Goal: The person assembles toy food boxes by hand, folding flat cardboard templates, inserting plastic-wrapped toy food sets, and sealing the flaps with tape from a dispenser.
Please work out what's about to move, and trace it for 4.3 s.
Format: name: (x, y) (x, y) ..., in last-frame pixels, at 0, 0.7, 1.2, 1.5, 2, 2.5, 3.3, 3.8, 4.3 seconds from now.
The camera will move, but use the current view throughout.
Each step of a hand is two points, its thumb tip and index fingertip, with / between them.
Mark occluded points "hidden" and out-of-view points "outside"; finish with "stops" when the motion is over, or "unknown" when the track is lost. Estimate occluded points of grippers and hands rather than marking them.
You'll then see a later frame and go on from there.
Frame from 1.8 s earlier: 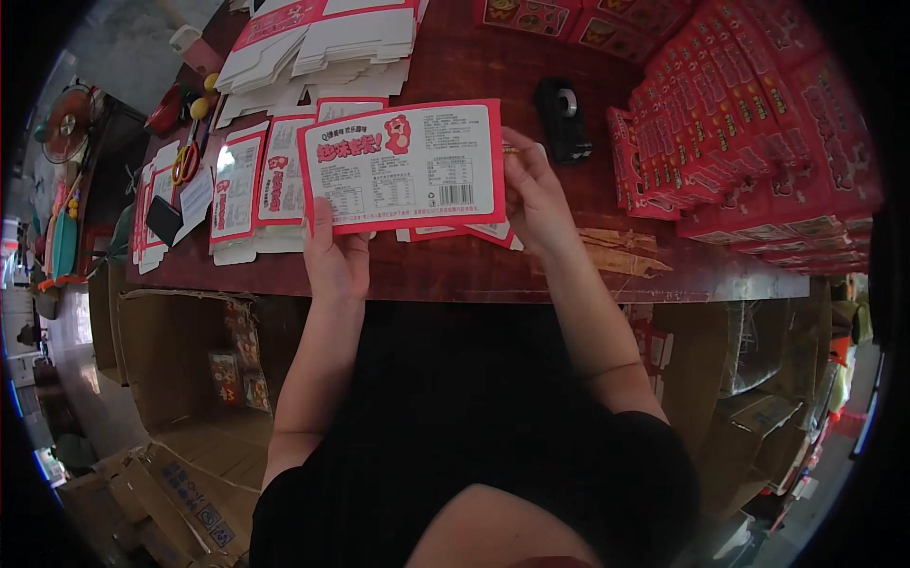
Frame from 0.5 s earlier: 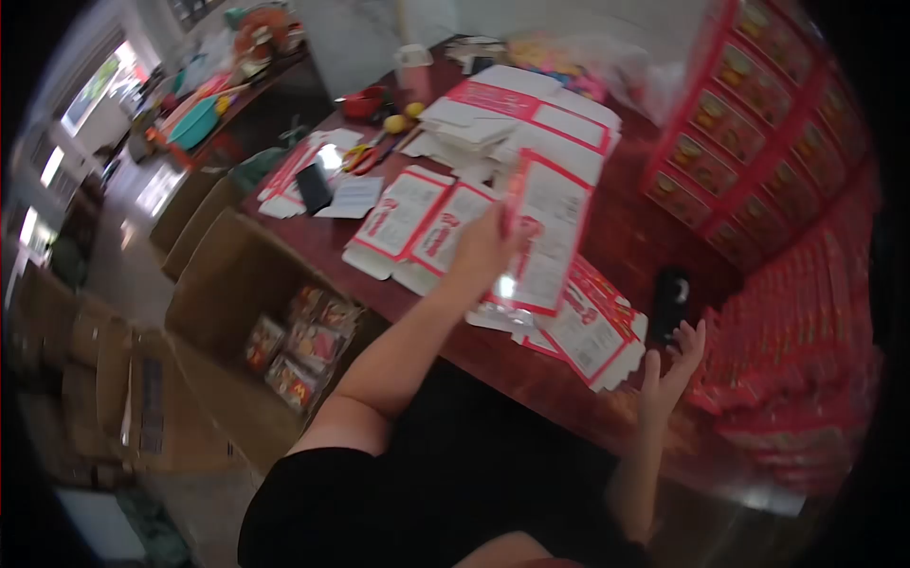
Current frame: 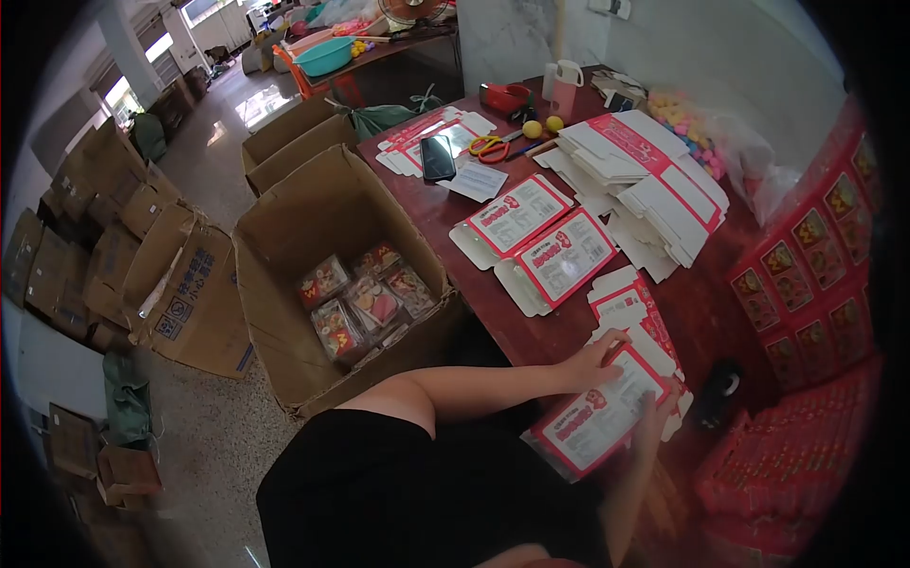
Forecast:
red and white toy food box: (600, 409) (596, 418) (621, 397) (677, 373) (620, 417) (599, 427) (606, 432) (585, 364) (590, 372)
left hand: (621, 371)/(630, 341) (636, 361)/(636, 355) (627, 328)/(623, 326) (638, 358)/(629, 310) (627, 416)/(632, 377) (625, 361)/(622, 365) (627, 370)/(631, 367) (592, 288)/(594, 288) (599, 295)/(601, 298)
right hand: (648, 394)/(667, 377) (669, 381)/(664, 376) (688, 396)/(684, 374) (665, 415)/(680, 389) (667, 401)/(699, 390) (660, 401)/(665, 390) (665, 400)/(663, 392) (722, 418)/(721, 418) (721, 423)/(720, 422)

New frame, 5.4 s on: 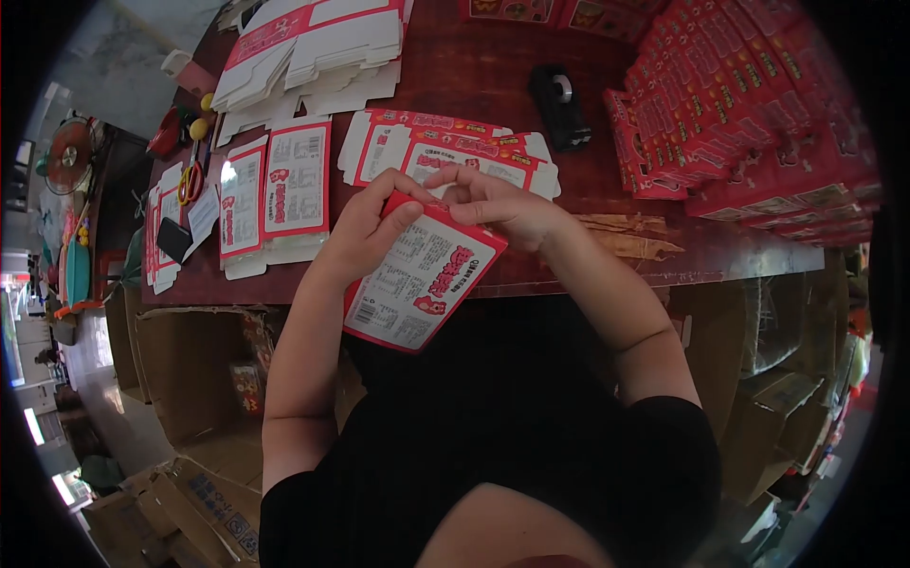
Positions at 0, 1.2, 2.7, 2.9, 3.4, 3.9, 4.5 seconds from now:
red and white toy food box: (422, 277) (391, 176) (454, 160) (612, 31) (763, 48) stops
red and white toy food box: (297, 179) (297, 179) (297, 179) (297, 179) (304, 186) (432, 214) (460, 249)
left hand: (420, 205)/(417, 199) (311, 206)/(322, 191) (492, 257)/(492, 236) (366, 155)/(293, 116) (315, 193)/(254, 159) (399, 208)/(384, 179) (422, 192)/(408, 179)
right hand: (446, 210)/(427, 186) (552, 159)/(549, 155) (503, 200)/(539, 118) (734, 107)/(766, 79) unknown

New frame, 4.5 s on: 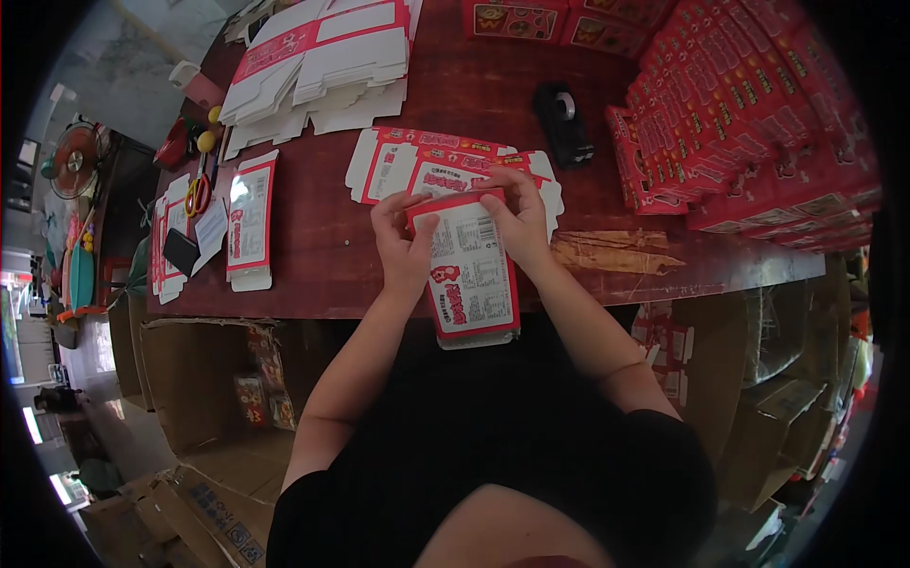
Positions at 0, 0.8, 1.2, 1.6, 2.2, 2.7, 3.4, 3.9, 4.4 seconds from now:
red and white toy food box: (466, 267) (463, 268) (466, 170) (460, 273) (463, 305) (460, 303) (424, 265) (413, 264) (423, 283)
left hand: (430, 211)/(416, 199) (412, 213)/(413, 206) (390, 219)/(369, 200) (445, 254)/(421, 223) (402, 234)/(395, 233) (422, 223)/(407, 212) (335, 210)/(345, 209) (327, 212)/(336, 213) (403, 209)/(401, 208)
right hand: (486, 195)/(485, 188) (499, 186)/(478, 184) (498, 243)/(497, 202) (480, 237)/(493, 178) (492, 224)/(493, 218) (476, 213)/(483, 202) (596, 134)/(596, 127) (593, 143)/(594, 142) (514, 208)/(503, 182)

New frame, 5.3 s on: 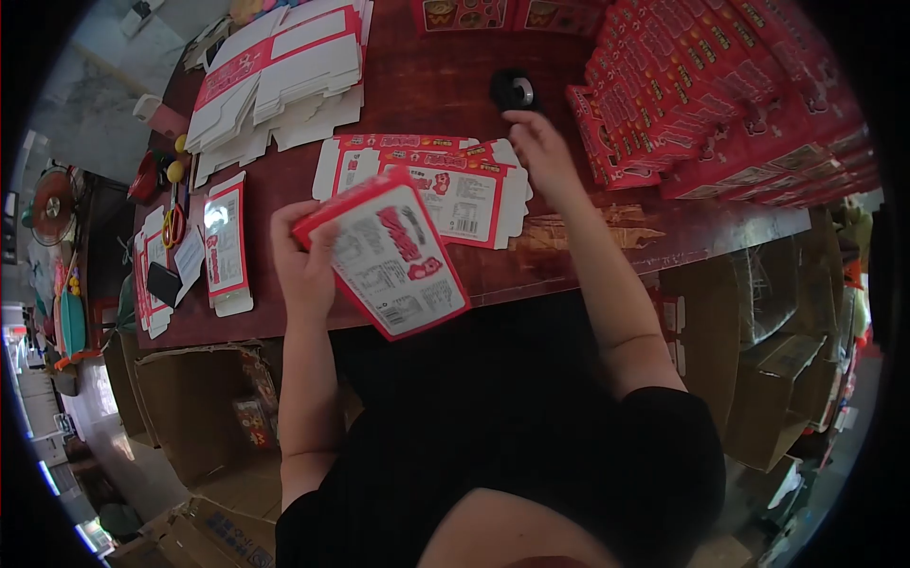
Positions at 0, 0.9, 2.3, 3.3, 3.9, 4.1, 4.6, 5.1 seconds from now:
red and white toy food box: (387, 256) (361, 193) (405, 180) outside stops
red and white toy food box: (225, 240) (225, 240) (225, 240) (257, 235) (449, 275) (458, 280) (451, 279) (450, 288)
left hand: (331, 219)/(316, 206) (286, 235)/(300, 220) (450, 269)/(442, 240) (241, 224)/(226, 222) (377, 226)/(358, 206) (383, 221)/(357, 202) (373, 189)/(355, 175) (354, 216)/(341, 202)
right hand: (514, 128)/(506, 117) (546, 149)/(544, 152) (455, 220)/(468, 178) (574, 170)/(594, 128) (443, 206)/(430, 183) (438, 201)/(435, 188) (438, 188)/(440, 184) (441, 213)/(436, 210)

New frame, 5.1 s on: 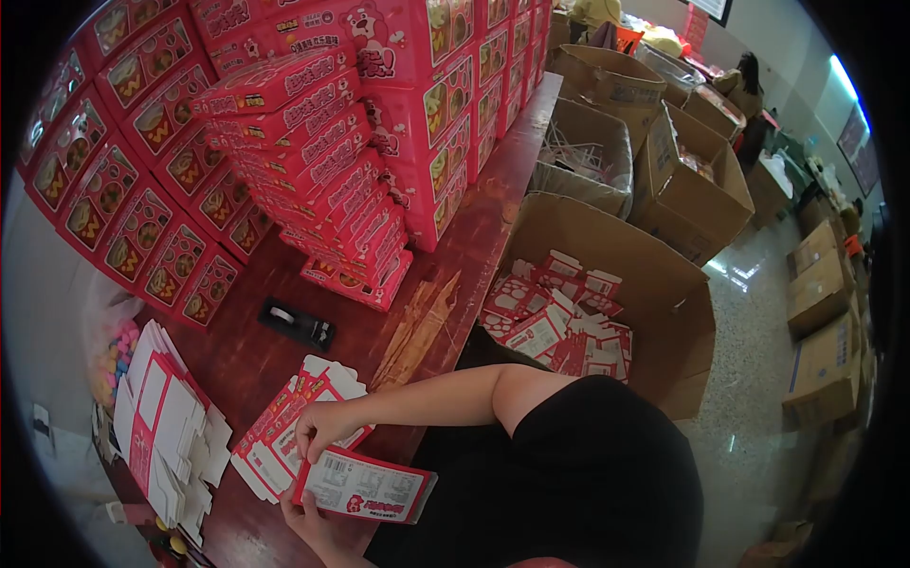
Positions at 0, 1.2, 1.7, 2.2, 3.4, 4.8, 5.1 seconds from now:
red and white toy food box: (365, 486) (341, 531) (358, 519) (339, 521) (326, 504) (297, 494) (277, 485)
left hand: (283, 495)/(271, 493) (292, 509)/(277, 496) (304, 498)/(291, 507) (283, 501)/(289, 501) (261, 519)/(270, 512) (250, 525)/(244, 519) (251, 541)/(251, 526)
right hand: (308, 457)/(305, 457) (304, 465)/(284, 444) (318, 440)/(309, 434) (293, 460)/(296, 457) (324, 328)/(326, 327) (300, 328)/(297, 320) (311, 322)/(311, 320)

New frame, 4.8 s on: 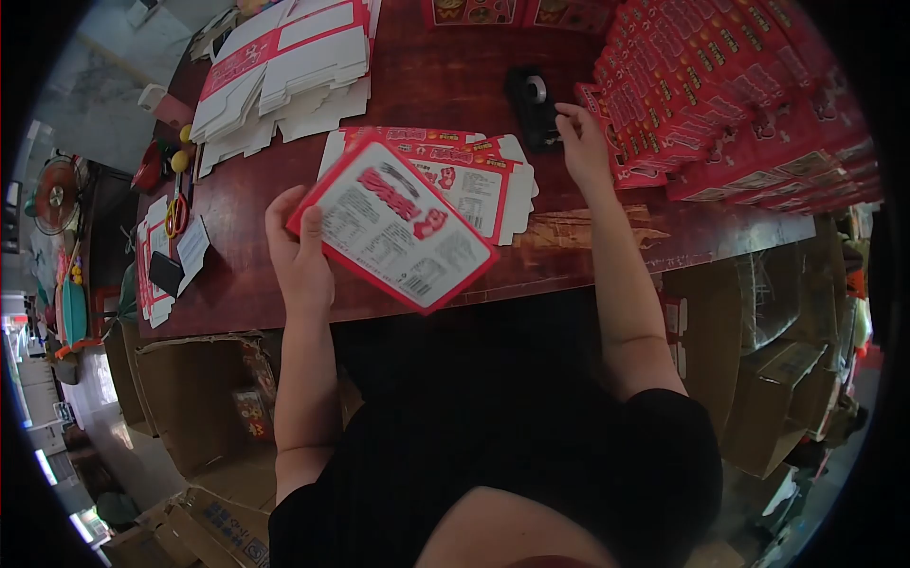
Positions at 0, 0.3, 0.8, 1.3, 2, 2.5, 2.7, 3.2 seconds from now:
red and white toy food box: (395, 224) (371, 195) (363, 187) (380, 183) (373, 180) outside hidden hidden
left hand: (310, 204)/(305, 191) (278, 218)/(294, 203) (276, 217)/(291, 203) (286, 212)/(308, 197) (295, 221)/(293, 207) (427, 209)/(397, 167) (404, 222)/(391, 196) (395, 233)/(379, 208)
right hand: (557, 117)/(556, 109) (554, 123)/(553, 121) (560, 141)/(557, 143) (487, 187)/(488, 130) (495, 160)/(504, 125) (780, 66)/(788, 47) unknown

